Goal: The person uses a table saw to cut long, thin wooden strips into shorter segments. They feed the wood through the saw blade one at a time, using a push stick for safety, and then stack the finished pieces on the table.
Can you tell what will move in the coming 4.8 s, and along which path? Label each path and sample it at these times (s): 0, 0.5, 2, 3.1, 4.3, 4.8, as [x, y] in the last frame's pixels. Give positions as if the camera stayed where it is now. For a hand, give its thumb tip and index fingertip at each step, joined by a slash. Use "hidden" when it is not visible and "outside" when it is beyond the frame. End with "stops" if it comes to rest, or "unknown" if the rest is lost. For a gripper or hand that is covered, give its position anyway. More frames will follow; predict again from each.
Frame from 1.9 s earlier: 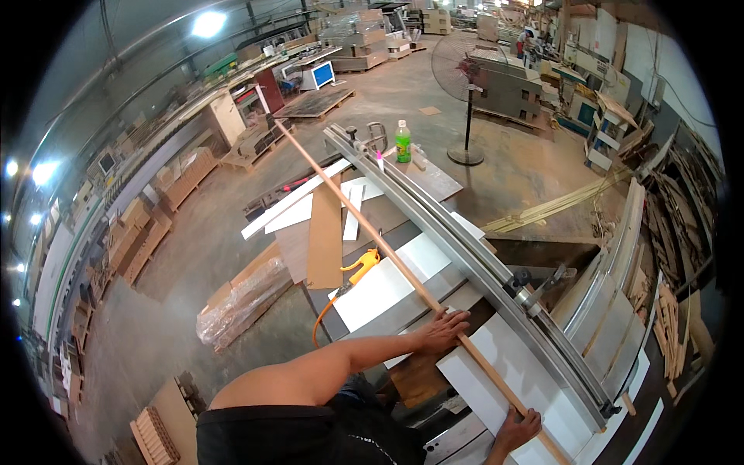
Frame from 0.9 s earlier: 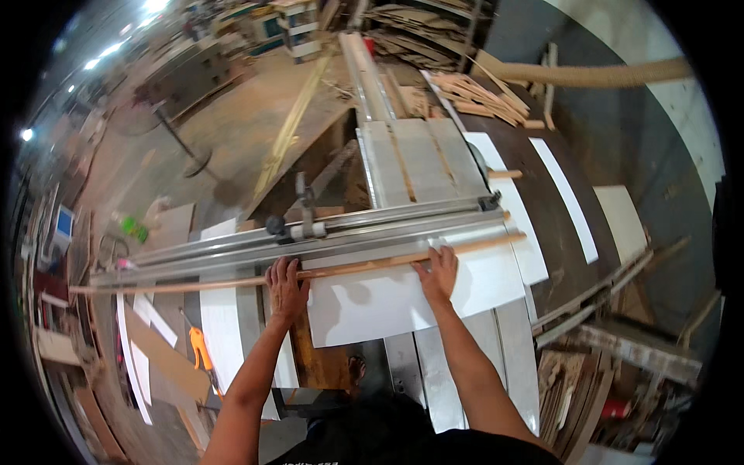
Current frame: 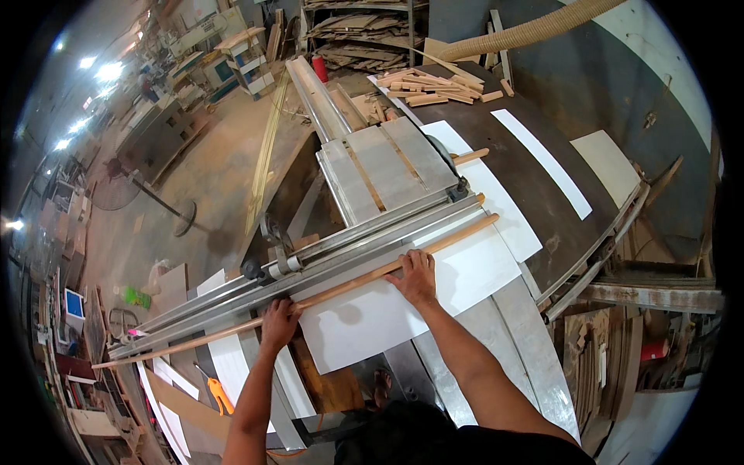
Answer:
long wooden strip: [265, 320] [260, 320] [267, 307] [291, 299] [293, 292] [294, 290]
sliding saw table with crosscut fence: [343, 258] [343, 258] [343, 258] [358, 245] [357, 239] [354, 237]
left hand: [298, 313]/[291, 304] [275, 320]/[265, 310] [343, 285]/[325, 255] [358, 279]/[339, 252] [353, 273]/[334, 245] [351, 272]/[332, 244]
right hand: [387, 278]/[402, 259] [383, 278]/[401, 254] [389, 263]/[405, 242] [440, 232]/[460, 229] [435, 223]/[456, 220] [432, 220]/[453, 217]

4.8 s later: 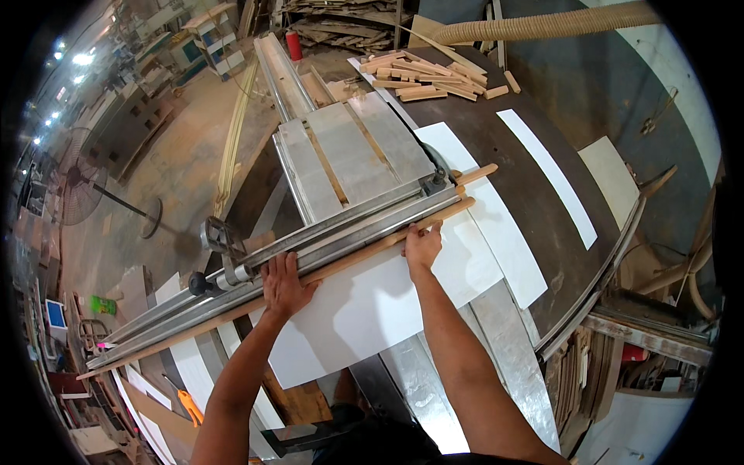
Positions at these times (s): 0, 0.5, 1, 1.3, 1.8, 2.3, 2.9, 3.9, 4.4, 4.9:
long wooden strip: [253, 306] [254, 303] [253, 299] [250, 300] [249, 299] [248, 300] [247, 304] [221, 358] [194, 367] [185, 380]
sliding saw table with crosscut fence: [321, 245] [320, 243] [319, 239] [318, 237] [312, 237] [316, 235] [317, 242] [300, 242] stops
left hand: [317, 284]/[294, 254] [315, 280]/[293, 251] [315, 278]/[292, 249] [316, 277]/[293, 248] [320, 271]/[296, 244] [321, 269]/[297, 243] [323, 276]/[299, 248] [358, 356]/[350, 335] [241, 375]/[222, 373] [186, 371]/[195, 372]
right hand: [413, 226]/[438, 221] [412, 224]/[437, 220] [411, 221]/[436, 216] [411, 219]/[436, 214] [413, 216]/[438, 210] [416, 215]/[436, 209] [420, 219]/[437, 216] [445, 300]/[455, 298] [383, 318]/[400, 306] [481, 360]/[506, 341]

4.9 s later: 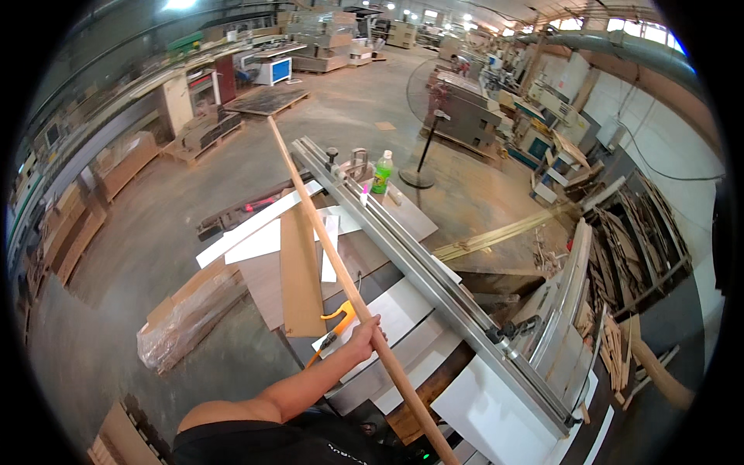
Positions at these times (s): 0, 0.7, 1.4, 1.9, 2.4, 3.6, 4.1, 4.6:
long wooden strip: [363, 314] [338, 311] [305, 159] hidden hidden outside outside outside
left hand: [377, 316]/[376, 323] [334, 277]/[328, 292] [207, 70]/[205, 96] unknown
right hand: outside outside [577, 454]/[584, 455] unknown

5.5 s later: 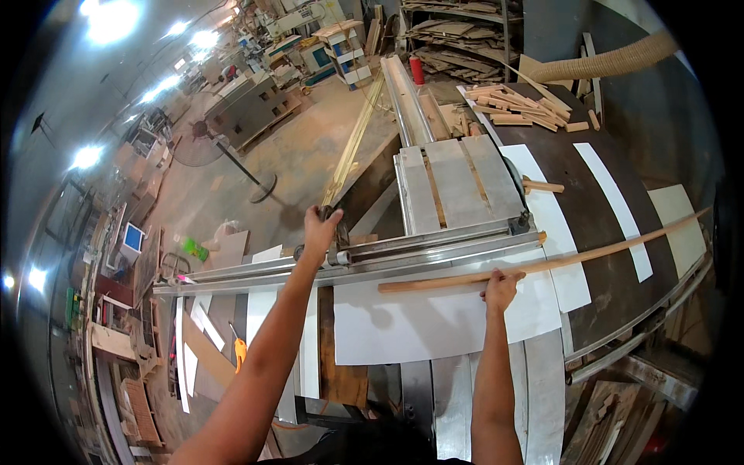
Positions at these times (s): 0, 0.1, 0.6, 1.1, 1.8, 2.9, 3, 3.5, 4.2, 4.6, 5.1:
long wooden strip: [581, 257] [588, 260] [585, 255] [597, 242] [595, 236] [577, 240] [577, 240] [572, 241] [564, 243] [556, 247] [552, 247]
metal flip stop: [332, 223] [340, 221] [342, 281] stops
left hand: [335, 210]/[315, 206] [344, 221]/[326, 214] [362, 311]/[344, 301] [426, 287]/[423, 237] [434, 282]/[428, 240] [437, 281]/[430, 241] [438, 281]/[431, 241] [440, 281]/[431, 242] [438, 280]/[432, 239] [437, 280]/[434, 240] [424, 275]/[430, 240]
right hand: [498, 270]/[525, 274] [507, 269]/[531, 274] [501, 266]/[528, 270] [492, 264]/[522, 269] [494, 263]/[525, 267] [499, 262]/[527, 266] [499, 262]/[527, 265] [501, 262]/[530, 265] [495, 260]/[523, 264] [490, 261]/[513, 265] [479, 263]/[507, 267]

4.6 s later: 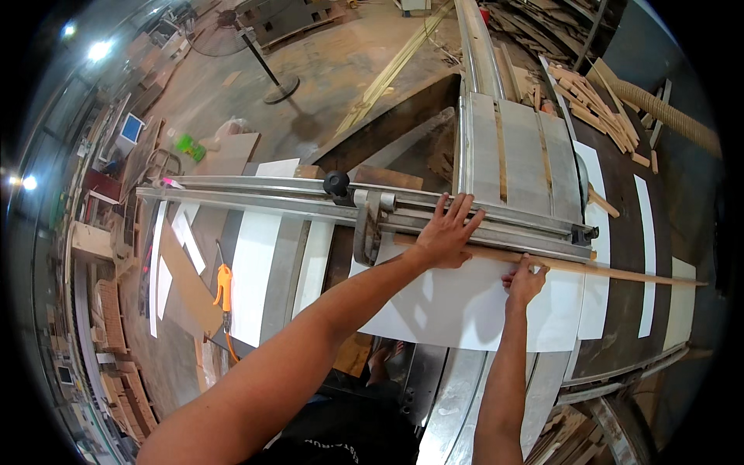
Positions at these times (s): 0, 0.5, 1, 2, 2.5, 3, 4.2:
left hand: [469, 255]/[482, 211] [457, 246]/[477, 209] [466, 259]/[474, 219] [512, 264]/[513, 226] [505, 266]/[509, 226] [507, 265]/[511, 228] [551, 269]/[555, 236]
right hand: [527, 254]/[543, 264] [516, 251]/[537, 263] [511, 251]/[531, 264] [528, 254]/[546, 266] [579, 291]/[595, 281] [606, 280]/[616, 270] [607, 279]/[618, 267]

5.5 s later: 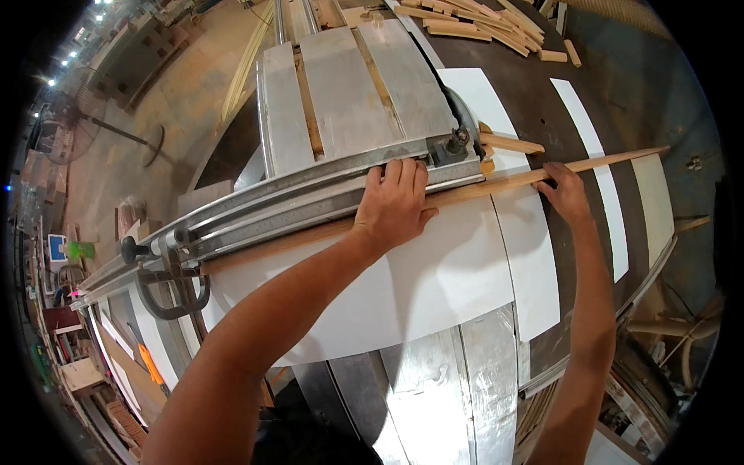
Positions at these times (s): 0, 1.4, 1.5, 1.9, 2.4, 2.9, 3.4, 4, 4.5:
long wooden strip: [523, 179] [524, 179] [523, 179] [522, 178] [554, 170] [574, 169] [594, 211] [570, 273] [543, 324]
short wooden strip segment: hidden hidden hidden hidden [345, 223] [343, 223] [338, 225] [337, 228] [335, 248]
sliding saw table with crosscut fence: [296, 199] [296, 198] [295, 198] [294, 197] [293, 196] [290, 196] [285, 201] [286, 205] [282, 225]
left hand: [431, 213]/[417, 170] [430, 212]/[418, 167] [431, 212]/[417, 166] [430, 212]/[417, 165] [429, 211]/[417, 165] [428, 209]/[416, 164] [433, 210]/[420, 168] [440, 211]/[427, 170] [361, 265]/[366, 238]
right hand: [537, 186]/[547, 164] [537, 183]/[547, 163] [537, 183]/[546, 162] [537, 182]/[546, 161] [537, 182]/[546, 162] [537, 185]/[547, 165] [552, 261]/[562, 232] [459, 361]/[480, 333] [407, 391]/[426, 371]

